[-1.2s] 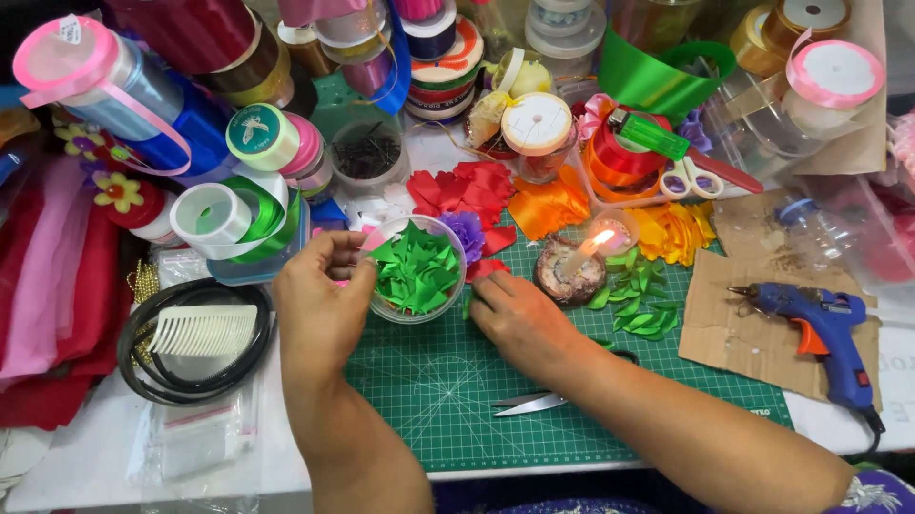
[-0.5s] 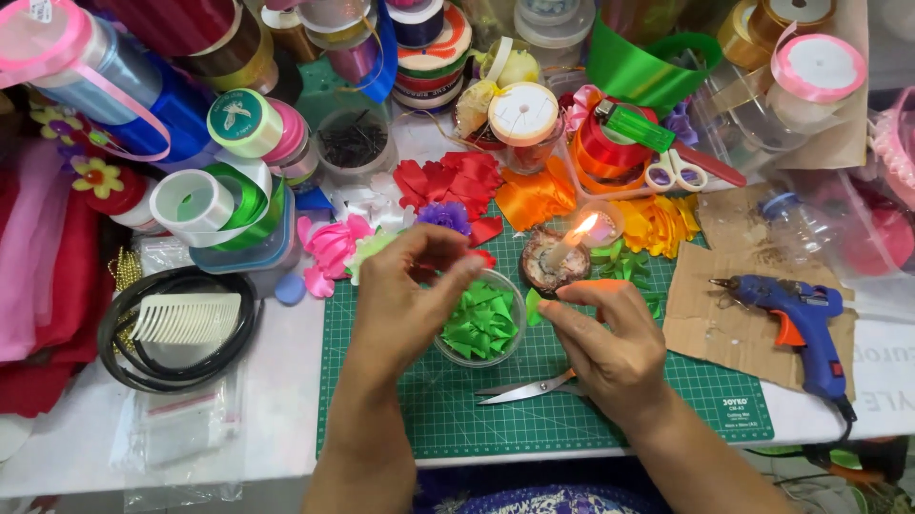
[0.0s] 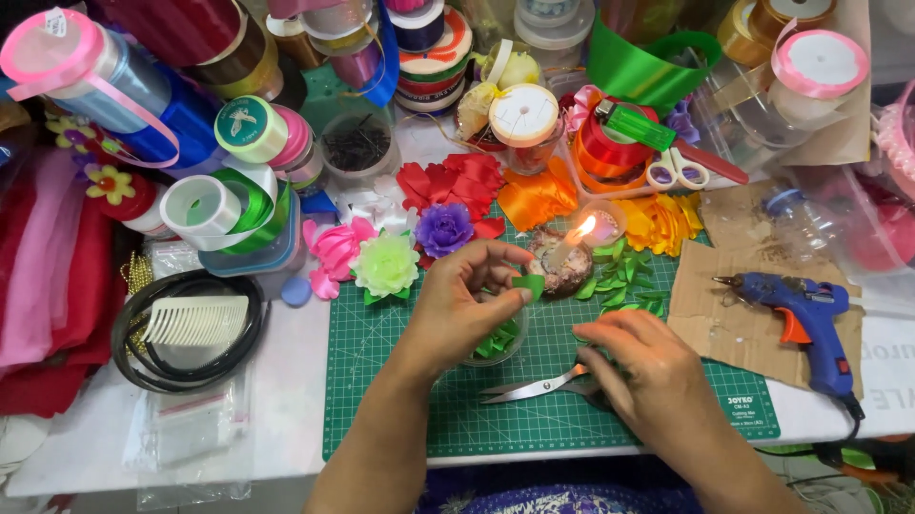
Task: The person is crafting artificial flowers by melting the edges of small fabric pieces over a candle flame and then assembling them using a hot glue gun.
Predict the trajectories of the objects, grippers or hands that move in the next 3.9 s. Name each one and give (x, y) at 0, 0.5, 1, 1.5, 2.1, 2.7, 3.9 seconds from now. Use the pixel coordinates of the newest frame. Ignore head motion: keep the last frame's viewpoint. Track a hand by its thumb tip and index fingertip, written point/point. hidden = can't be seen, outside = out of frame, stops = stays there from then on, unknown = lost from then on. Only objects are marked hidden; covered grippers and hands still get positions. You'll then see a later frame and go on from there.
black-handled scissors: (550, 384) (566, 374) (621, 389) (618, 410) (528, 376) stops
small green fabric leaf piece: (529, 286) (534, 266) (529, 297) (508, 303) (498, 310) stops
left hand: (529, 293)/(532, 264) (524, 272)/(523, 272) (521, 304)/(526, 305) (504, 311)/(503, 310) (494, 313)/(497, 320) (499, 315)/(500, 322) (493, 313)/(493, 320)
right hand: (581, 358)/(580, 333) (620, 401)/(619, 369) (677, 434)/(684, 405) (630, 459)/(623, 443) (536, 433)/(525, 417) (537, 427)/(523, 410) (530, 420)/(534, 413)

